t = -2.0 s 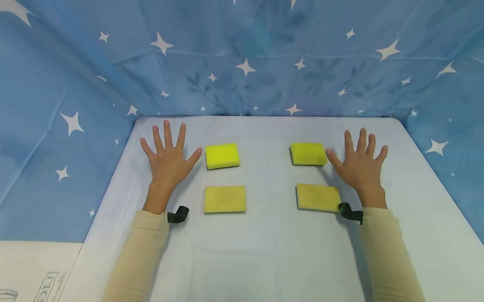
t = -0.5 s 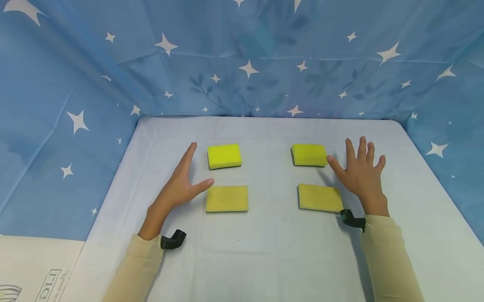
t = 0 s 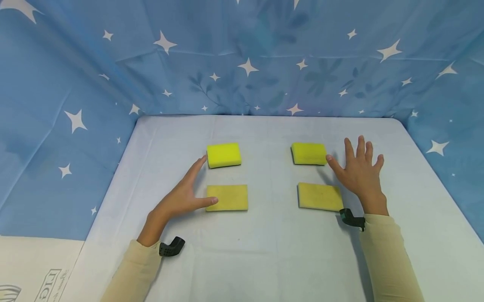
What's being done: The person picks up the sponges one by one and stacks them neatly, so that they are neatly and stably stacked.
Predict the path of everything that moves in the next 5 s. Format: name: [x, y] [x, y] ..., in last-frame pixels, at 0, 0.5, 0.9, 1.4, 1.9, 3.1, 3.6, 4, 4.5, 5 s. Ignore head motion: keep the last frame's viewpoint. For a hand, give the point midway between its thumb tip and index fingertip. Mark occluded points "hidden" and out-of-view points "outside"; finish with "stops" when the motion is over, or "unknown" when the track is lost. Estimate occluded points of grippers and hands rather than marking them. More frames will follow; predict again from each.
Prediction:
left hand: [215, 177] [221, 188] [222, 193] [223, 196] [222, 195] [222, 196] [222, 195] [222, 198] stops

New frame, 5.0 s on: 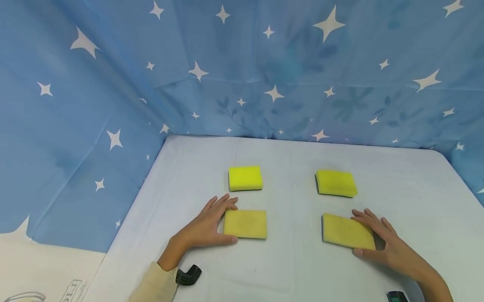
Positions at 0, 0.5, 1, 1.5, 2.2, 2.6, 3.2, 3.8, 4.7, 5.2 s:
thin dull yellow sponge: [349, 232] [350, 228] [339, 221] [328, 214] [307, 209] [295, 208] [277, 208] [262, 210] [248, 218] [247, 220]
right hand: [356, 234] [357, 229] [348, 222] [338, 216] [317, 212] [305, 211] [286, 211] [271, 213] [257, 220] [256, 222]

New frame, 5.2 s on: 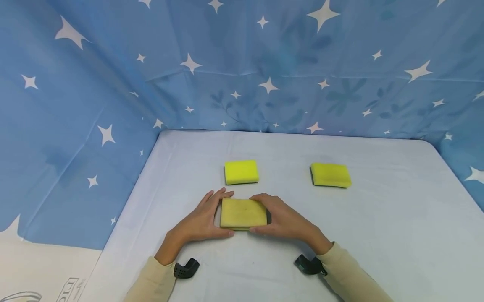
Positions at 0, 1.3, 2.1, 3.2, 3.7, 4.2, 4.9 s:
right hand: [252, 215] [268, 195] [300, 174] [338, 167] [342, 170] stops

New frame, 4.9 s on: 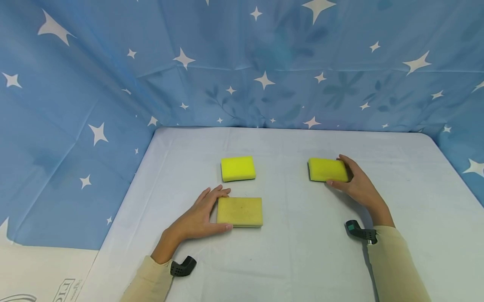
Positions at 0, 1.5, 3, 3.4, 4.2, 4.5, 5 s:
thick yellow sponge: [328, 169] [324, 168] [294, 171] [284, 176] [258, 193] [250, 199] [244, 206]
right hand: [338, 168] [332, 169] [301, 173] [291, 178] [265, 194] [257, 201] [251, 208]

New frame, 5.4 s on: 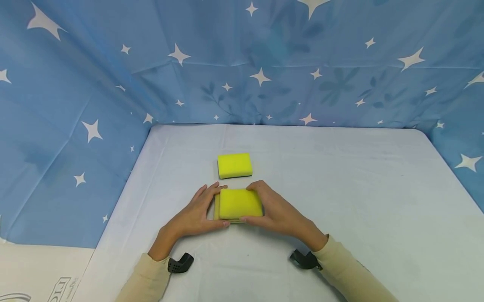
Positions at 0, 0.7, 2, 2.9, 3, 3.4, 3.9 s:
right hand: [247, 206] [249, 206] [253, 193] [257, 165] [255, 163] [249, 161] [247, 161]

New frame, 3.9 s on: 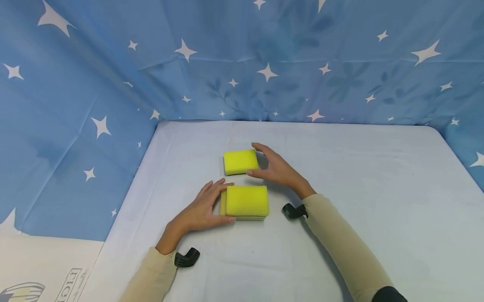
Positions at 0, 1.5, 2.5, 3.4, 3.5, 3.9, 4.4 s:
bright neon yellow sponge: [241, 162] [243, 163] [248, 159] [248, 160] [249, 160] [249, 165] [249, 171]
right hand: [253, 158] [255, 163] [260, 160] [260, 161] [261, 161] [262, 165] [263, 172]

